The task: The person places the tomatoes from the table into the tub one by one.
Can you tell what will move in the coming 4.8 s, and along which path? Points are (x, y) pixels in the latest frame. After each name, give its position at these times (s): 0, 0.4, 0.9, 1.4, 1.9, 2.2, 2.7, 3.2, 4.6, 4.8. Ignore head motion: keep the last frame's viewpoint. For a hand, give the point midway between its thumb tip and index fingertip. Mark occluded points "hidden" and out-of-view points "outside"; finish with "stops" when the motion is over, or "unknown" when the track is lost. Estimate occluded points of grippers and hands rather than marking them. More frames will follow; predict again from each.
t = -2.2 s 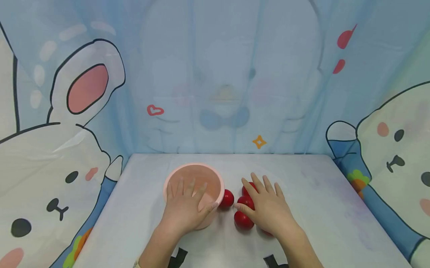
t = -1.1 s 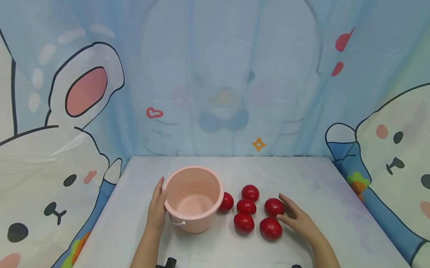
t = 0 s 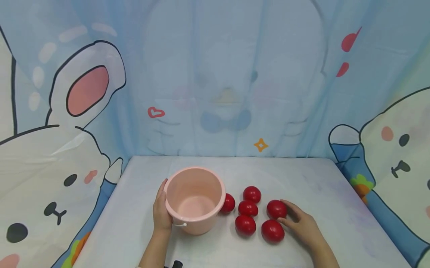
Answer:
red tomato: (277, 210) (274, 191) (246, 167) (213, 165) (192, 177) (187, 186) (185, 192) (187, 198) (198, 204) (198, 204)
right hand: (288, 206) (287, 188) (260, 164) (228, 161) (204, 173) (199, 181) (197, 187) (198, 194) (229, 164) (254, 172)

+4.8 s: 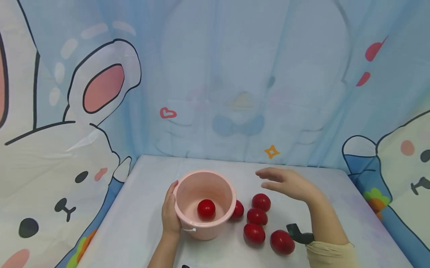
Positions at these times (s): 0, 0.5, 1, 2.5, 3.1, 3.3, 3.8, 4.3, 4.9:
red tomato: (282, 242) (282, 242) (282, 242) (286, 238) (287, 227) (286, 222) (281, 203) (271, 192) (248, 178)
right hand: (267, 180) (290, 216) (290, 229) (291, 232) (292, 222) (293, 217) (286, 199) (276, 187) (256, 174)

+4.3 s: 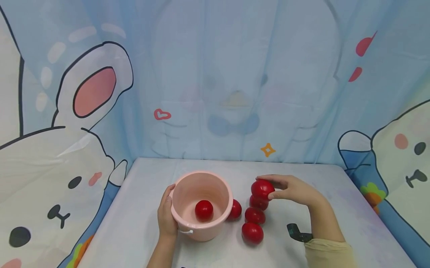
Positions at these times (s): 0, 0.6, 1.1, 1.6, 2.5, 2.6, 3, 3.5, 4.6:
red tomato: (263, 191) (241, 178) (225, 175) (212, 175) (194, 192) (194, 195) (192, 201) (194, 204) (205, 221)
right hand: (273, 185) (251, 173) (236, 171) (223, 171) (203, 189) (203, 192) (202, 198) (204, 201) (202, 189)

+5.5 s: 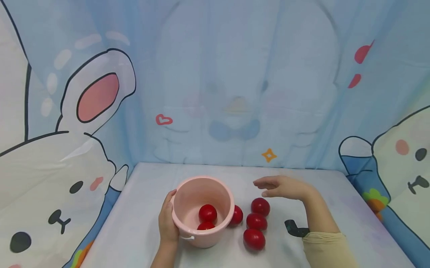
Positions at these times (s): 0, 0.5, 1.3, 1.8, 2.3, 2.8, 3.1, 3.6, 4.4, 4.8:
red tomato: (260, 207) (260, 207) (260, 207) (262, 207) (263, 206) (264, 204) (265, 199) (266, 189) (263, 177) (253, 170)
right hand: (267, 188) (273, 201) (272, 203) (272, 203) (272, 203) (274, 200) (276, 196) (277, 186) (274, 174) (265, 168)

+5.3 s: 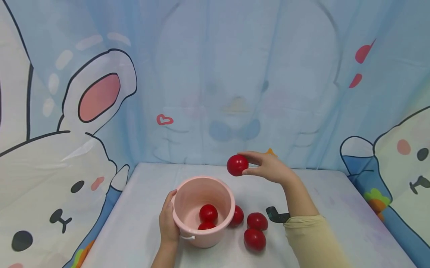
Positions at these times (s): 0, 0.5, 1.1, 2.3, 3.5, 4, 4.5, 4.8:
red tomato: (237, 165) (218, 170) (202, 181) (194, 206) (190, 220) stops
right hand: (251, 163) (231, 166) (214, 177) (203, 203) (206, 194) (213, 182) (241, 180) (255, 195)

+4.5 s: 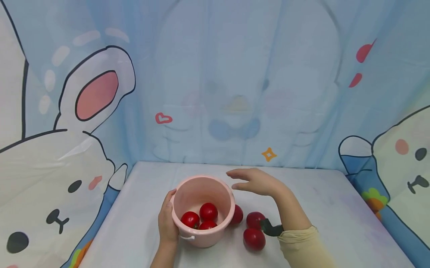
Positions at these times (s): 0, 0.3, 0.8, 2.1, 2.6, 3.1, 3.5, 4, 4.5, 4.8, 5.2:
red tomato: (255, 220) (255, 220) (255, 220) (257, 220) (258, 219) (258, 215) (259, 208) (259, 199) (256, 190) (254, 183) (249, 174)
right hand: (241, 180) (255, 195) (264, 212) (266, 218) (266, 217) (267, 212) (269, 205) (268, 196) (266, 187) (263, 181) (259, 172)

